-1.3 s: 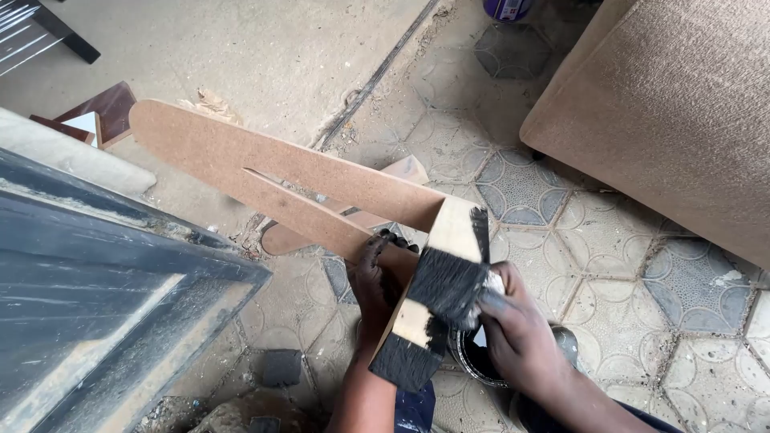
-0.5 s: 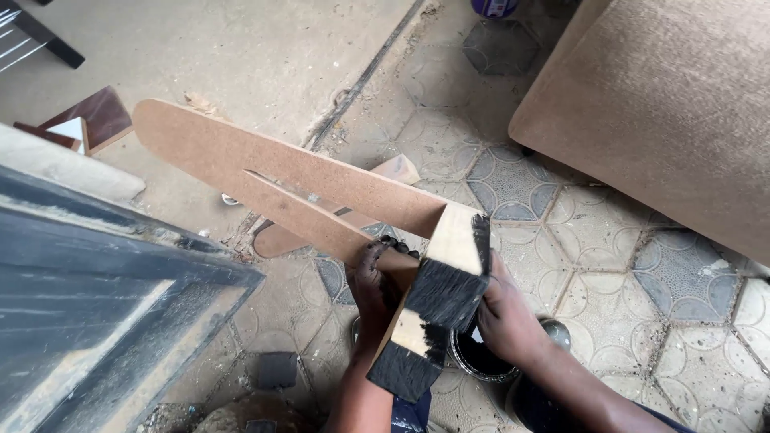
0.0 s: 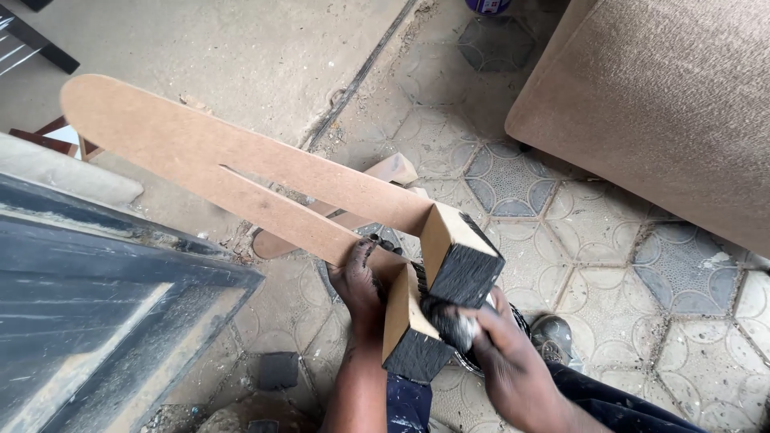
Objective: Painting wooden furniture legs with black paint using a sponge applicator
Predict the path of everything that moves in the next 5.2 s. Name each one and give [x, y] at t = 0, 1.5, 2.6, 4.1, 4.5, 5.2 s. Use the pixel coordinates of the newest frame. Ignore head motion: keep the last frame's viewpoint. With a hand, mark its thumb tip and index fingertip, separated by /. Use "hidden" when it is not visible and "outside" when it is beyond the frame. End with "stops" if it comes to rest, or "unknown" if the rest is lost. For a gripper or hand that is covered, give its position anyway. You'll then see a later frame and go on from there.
forked wooden furniture leg with black-painted blocks: [307, 176] [299, 198] [345, 161] [346, 148] [356, 145] [333, 155]
paint-soaked sponge applicator: [451, 322] [450, 320] [449, 251] [490, 291] [419, 256] [414, 265]
left hand: [365, 248]/[370, 241] [405, 264]/[391, 262] [409, 214]/[388, 213] [379, 199]/[368, 215] [383, 201]/[374, 206] [373, 201]/[365, 210]
right hand: [462, 331]/[439, 319] [470, 314]/[460, 322] [458, 244]/[469, 254] [499, 285]/[513, 280] [422, 256]/[424, 254] [412, 264]/[418, 257]

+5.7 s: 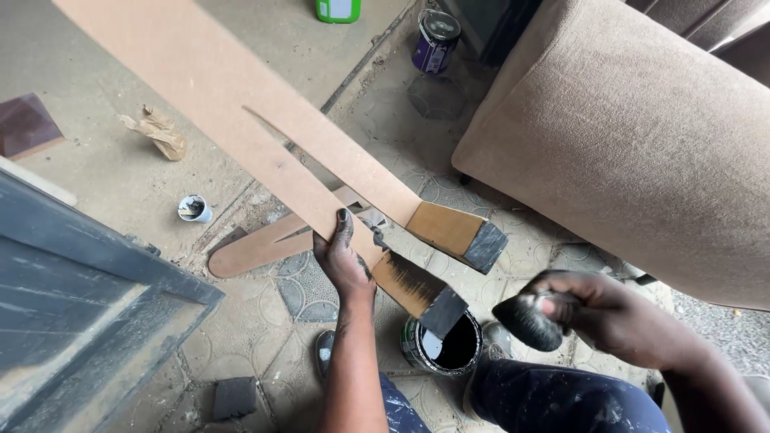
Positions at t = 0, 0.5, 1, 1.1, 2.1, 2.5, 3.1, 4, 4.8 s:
forked wooden furniture leg with black-painted blocks: [295, 183] [331, 202] [327, 210] [325, 211] [341, 214] [351, 214] [353, 210] [361, 207] [334, 207]
paint-soaked sponge applicator: [529, 320] [480, 283] [464, 292] [458, 304] [464, 272] [461, 278] [475, 292] [459, 274] [495, 329]
left hand: [341, 218]/[334, 209] [363, 218]/[387, 216] [413, 238]/[383, 218] [397, 234]/[385, 220] [385, 229]/[404, 231] [405, 234]/[416, 236] [405, 227]/[403, 232] [413, 232]/[416, 230] [386, 229]/[385, 227]
right hand: [542, 307]/[537, 329] [485, 282]/[475, 283] [471, 288]/[453, 304] [470, 310]/[443, 291] [472, 289]/[471, 274] [473, 281]/[460, 282] [484, 303]/[468, 289] [484, 309]/[477, 304] [512, 350]/[496, 334]

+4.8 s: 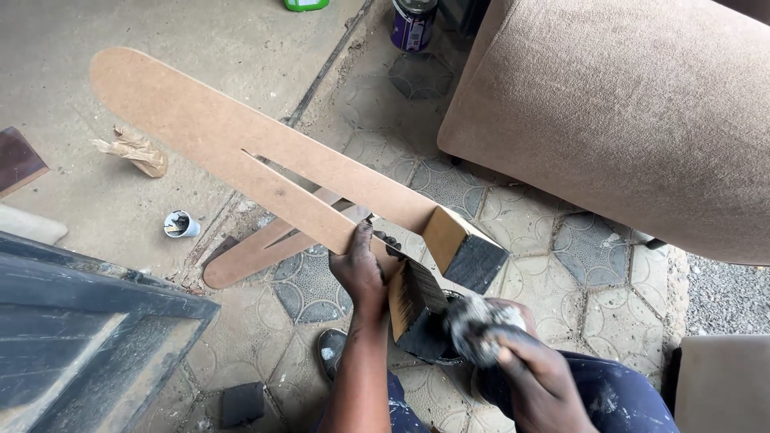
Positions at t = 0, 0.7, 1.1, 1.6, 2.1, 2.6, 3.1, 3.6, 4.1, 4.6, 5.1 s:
forked wooden furniture leg with black-painted blocks: [307, 210] [318, 216] [313, 227] [295, 243] [292, 238] [300, 217] [302, 215] [299, 221] [288, 224] [303, 235] [299, 236]
paint-soaked sponge applicator: [476, 328] [466, 264] [451, 273] [471, 277] [443, 268] [469, 240] [462, 256] [418, 283] [397, 317] [413, 307] [403, 334]
left hand: [364, 227]/[364, 225] [417, 265]/[353, 229] [400, 263]/[353, 237] [340, 246]/[340, 243] [325, 242]/[330, 248] [346, 251]/[327, 236] [342, 262]/[319, 238] [353, 260]/[327, 245] [354, 273]/[322, 258] [358, 256]/[335, 259] [356, 242]/[322, 254]
right hand: [494, 349]/[477, 333] [474, 264]/[474, 249] [460, 261]/[455, 263] [493, 263]/[482, 266] [465, 259]/[455, 265] [482, 245]/[481, 240] [472, 242]/[469, 252] [429, 297]/[434, 282] [407, 331]/[410, 329] [419, 319]/[420, 309] [413, 357]/[412, 337]

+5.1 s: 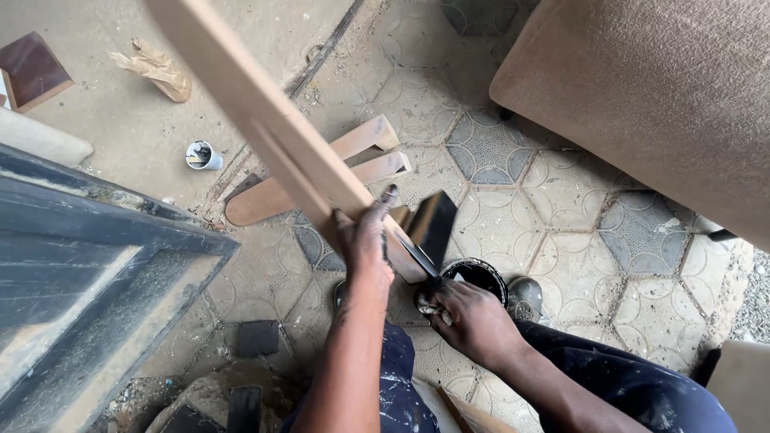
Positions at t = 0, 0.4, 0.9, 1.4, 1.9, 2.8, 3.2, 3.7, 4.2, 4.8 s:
forked wooden furniture leg with black-painted blocks: [327, 178] [297, 193] [304, 192] [318, 188] [311, 189] [343, 176] [340, 169] [336, 170] [332, 166] [339, 157]
paint-soaked sponge applicator: [430, 297] [440, 257] [442, 271] [463, 249] [418, 292] [468, 315] [469, 322] [469, 295] [473, 304] [466, 308]
left hand: [391, 193]/[350, 201] [362, 196]/[335, 207] [371, 200]/[347, 211] [390, 191]/[357, 208] [386, 190]/[357, 205] [396, 216]/[366, 197] [388, 216]/[361, 198] [382, 213]/[350, 195] [380, 211]/[341, 187] [383, 212]/[359, 180]
right hand: [438, 321]/[440, 301] [449, 277]/[450, 259] [447, 289]/[456, 296] [460, 266]/[474, 251] [424, 313]/[427, 303] [471, 295]/[469, 295] [475, 297]/[475, 296] [478, 279]/[473, 289] [475, 287]/[482, 295] [477, 300]/[466, 306]

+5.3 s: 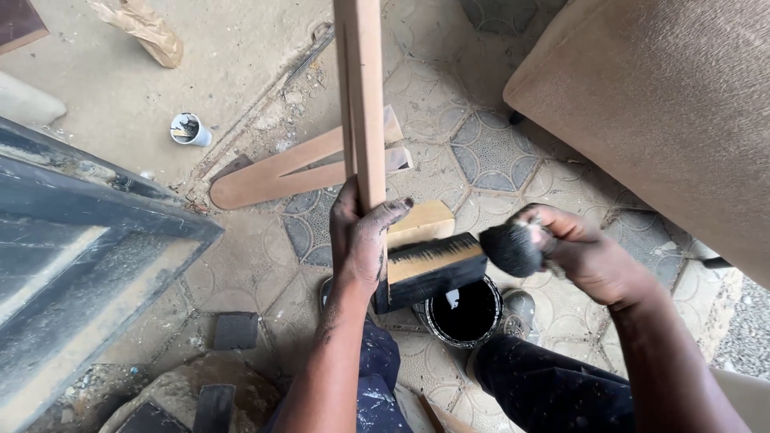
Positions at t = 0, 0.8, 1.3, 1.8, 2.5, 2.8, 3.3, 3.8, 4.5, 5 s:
forked wooden furniture leg with black-painted blocks: [369, 144] [417, 150] [421, 152] [413, 154] [400, 151] [390, 148] [368, 144] [295, 158] [263, 169] [258, 174]
paint-soaked sponge applicator: [511, 249] [424, 280] [418, 286] [426, 267] [414, 271] [455, 252] [399, 278] [458, 234] [400, 300] [397, 300]
left hand: [400, 209]/[389, 177] [431, 230]/[425, 210] [426, 225]/[420, 205] [421, 233]/[407, 200] [418, 228]/[408, 204] [407, 226]/[394, 198] [387, 214]/[372, 188] [343, 208]/[332, 196] [308, 213]/[309, 205] [306, 216]/[303, 208]
right hand: [528, 252]/[517, 246] [442, 279]/[420, 268] [442, 287]/[416, 276] [443, 262]/[434, 259] [426, 267]/[413, 266] [467, 247]/[455, 249] [407, 302]/[403, 270] [465, 252]/[465, 236] [418, 325]/[421, 323] [413, 329]/[424, 334]

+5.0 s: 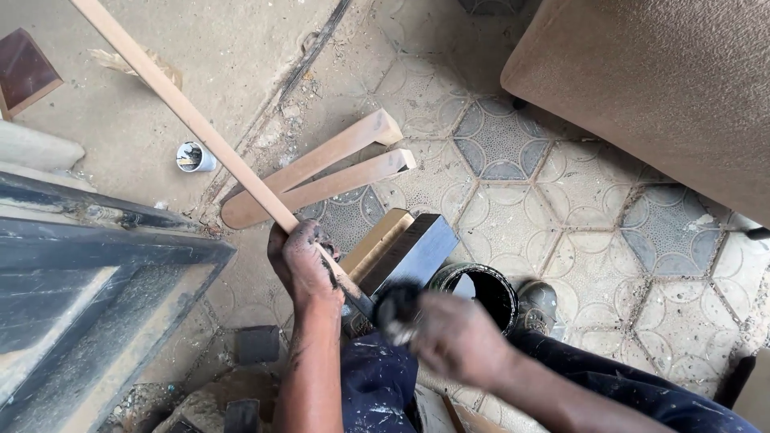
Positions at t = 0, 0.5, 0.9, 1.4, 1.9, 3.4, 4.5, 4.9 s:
forked wooden furniture leg with black-painted blocks: [259, 190] [275, 186] [285, 189] [289, 187] [362, 175] [369, 188] [337, 182] [342, 184]
paint-soaked sponge applicator: [398, 310] [405, 296] [419, 287] [400, 307] [416, 287] [447, 274] [445, 264] [459, 294]
left hand: [307, 228]/[305, 220] [336, 230]/[321, 209] [344, 230]/[332, 213] [351, 232]/[333, 217] [406, 243]/[379, 205] [411, 242]/[405, 223] [369, 233]/[360, 209] [362, 232]/[354, 211]
right hand: [415, 339]/[426, 344] [420, 320]/[410, 294] [433, 310]/[437, 306] [407, 332]/[408, 318] [431, 299]/[421, 293] [453, 258]/[459, 275] [457, 263]/[453, 256] [459, 288]/[465, 292]

